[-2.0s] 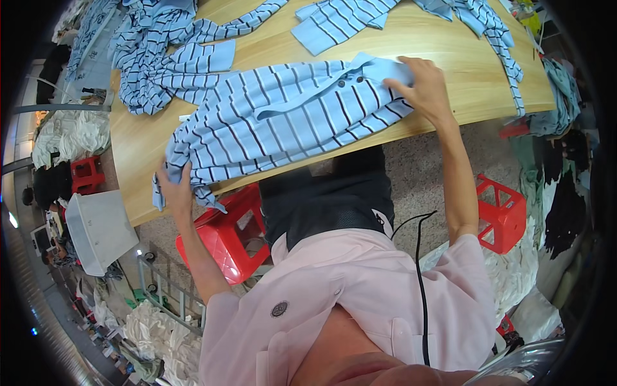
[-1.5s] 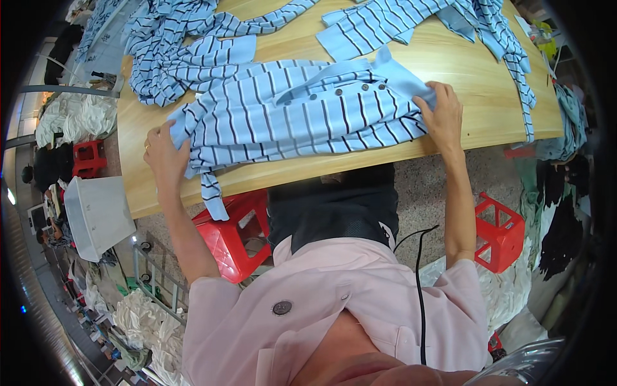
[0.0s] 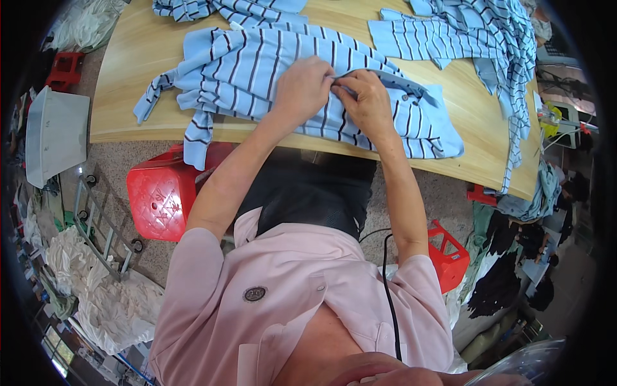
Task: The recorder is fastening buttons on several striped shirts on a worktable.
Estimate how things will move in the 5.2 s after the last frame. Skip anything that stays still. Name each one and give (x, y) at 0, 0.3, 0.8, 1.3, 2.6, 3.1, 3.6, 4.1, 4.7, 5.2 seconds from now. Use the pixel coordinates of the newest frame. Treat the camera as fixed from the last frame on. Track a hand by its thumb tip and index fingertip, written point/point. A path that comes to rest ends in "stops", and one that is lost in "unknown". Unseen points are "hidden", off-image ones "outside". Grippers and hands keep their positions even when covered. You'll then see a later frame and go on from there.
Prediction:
light blue striped polo shirt: (304, 85) (297, 86) (302, 83) (301, 85) (305, 90) (314, 90) (319, 90) (314, 90) (319, 94) (321, 97)
left hand: (330, 78)/(328, 75) (328, 82)/(325, 80) (326, 79)/(322, 78) (327, 81)/(324, 82) (328, 92)/(324, 85) (323, 94)/(334, 89) (345, 90)/(345, 86) (349, 86)/(343, 83) stops
right hand: (337, 90)/(339, 83) (335, 93)/(338, 86) (333, 91)/(335, 89) (337, 100)/(334, 92) (339, 95)/(338, 95) (353, 104)/(361, 99) (354, 101)/(356, 93) (360, 104)/(362, 87) (359, 100)/(364, 90) (363, 92)/(368, 71)

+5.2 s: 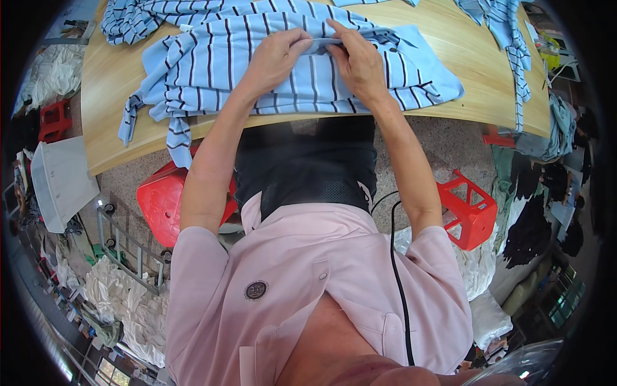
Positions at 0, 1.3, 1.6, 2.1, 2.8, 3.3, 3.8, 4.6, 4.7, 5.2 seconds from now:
left hand: (310, 45)/(306, 44) (318, 52)/(313, 48) (320, 53)/(314, 52) (321, 59)/(314, 55) (310, 53)/(308, 49) (315, 56)/(312, 54) (317, 57)/(315, 57) (317, 64)/(316, 61) (317, 62)/(315, 60) (313, 56)/(310, 52)
right hand: (330, 48)/(327, 25) (329, 56)/(328, 47) (330, 57)/(329, 49) (333, 61)/(337, 56) (320, 65)/(320, 56) (330, 67)/(325, 60) (330, 64)/(328, 60) (329, 67)/(328, 59) (330, 66)/(330, 61) (327, 61)/(330, 61)

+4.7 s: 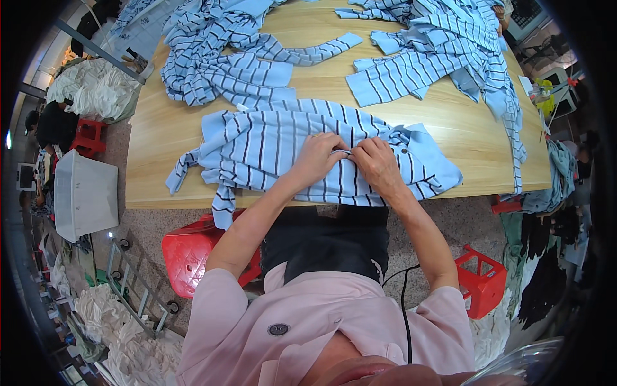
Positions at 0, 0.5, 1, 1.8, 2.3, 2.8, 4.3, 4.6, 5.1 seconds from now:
left hand: (344, 155)/(342, 152) (341, 149)/(338, 146) (349, 157)/(346, 153) (361, 140)/(359, 135) (366, 143)/(361, 142) (364, 145)/(361, 141) (363, 152)/(362, 148) stops
right hand: (353, 159)/(354, 154) (351, 154)/(354, 154) (367, 158)/(372, 154) (371, 151)/(369, 143) (371, 154)/(371, 148) (371, 153)/(372, 149) (372, 159)/(374, 158) (375, 159)/(377, 158) (371, 158)/(373, 152)

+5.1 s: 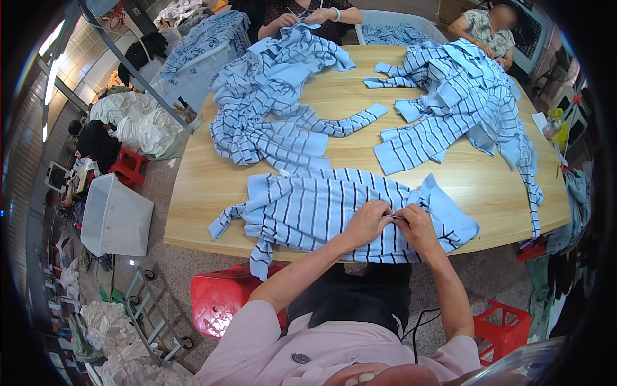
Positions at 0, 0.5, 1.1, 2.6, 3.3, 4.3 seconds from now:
light blue striped polo shirt: (339, 216) (342, 218) (360, 218) (361, 218) (349, 215) (348, 216)
left hand: (391, 220)/(386, 216) (387, 217)/(386, 214) (397, 210)/(396, 205) (399, 207)/(398, 204) (400, 216)/(401, 213) (400, 219)/(397, 216)
right hand: (396, 222)/(398, 217) (397, 219)/(399, 218) (405, 219)/(406, 212) (409, 219)/(407, 211) (410, 218)/(411, 216) (409, 220)/(410, 216)

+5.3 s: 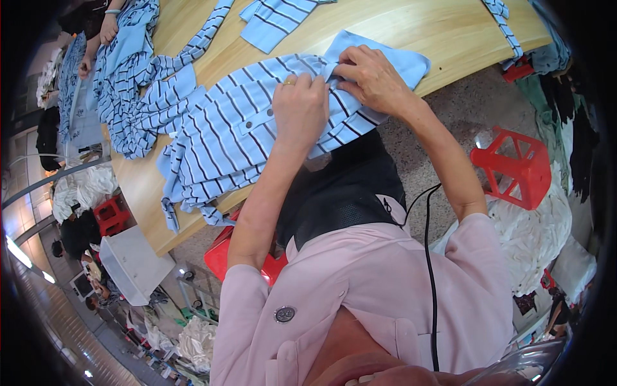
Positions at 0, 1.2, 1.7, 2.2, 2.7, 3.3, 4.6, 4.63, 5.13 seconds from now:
left hand: (325, 87)/(321, 83) (321, 69)/(318, 64) (322, 69)/(322, 69) (328, 68)/(327, 71) (329, 69)/(327, 67) (338, 85)/(335, 79) (323, 104)/(336, 81) stops
right hand: (342, 83)/(340, 73) (333, 73)/(331, 66) (336, 80)/(336, 72) (335, 76)/(335, 69) (339, 74)/(343, 73) (348, 85)/(346, 75) (351, 75)/(345, 73) (351, 75)/(347, 73) (340, 68)/(346, 66)

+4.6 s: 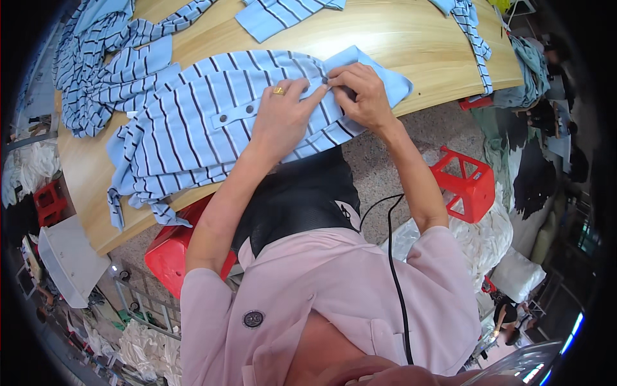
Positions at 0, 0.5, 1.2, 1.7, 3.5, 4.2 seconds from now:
light blue striped polo shirt: (249, 116) (250, 116) (246, 118) (237, 120) hidden outside
left hand: (304, 108)/(323, 89) (306, 111)/(323, 89) (265, 114)/(267, 103) (239, 140)/(227, 119) (223, 138)/(210, 127) (219, 141)/(210, 132)
right hand: (337, 85)/(334, 82) (326, 76)/(332, 75) (342, 92)/(334, 85) (344, 104)/(351, 78) unknown

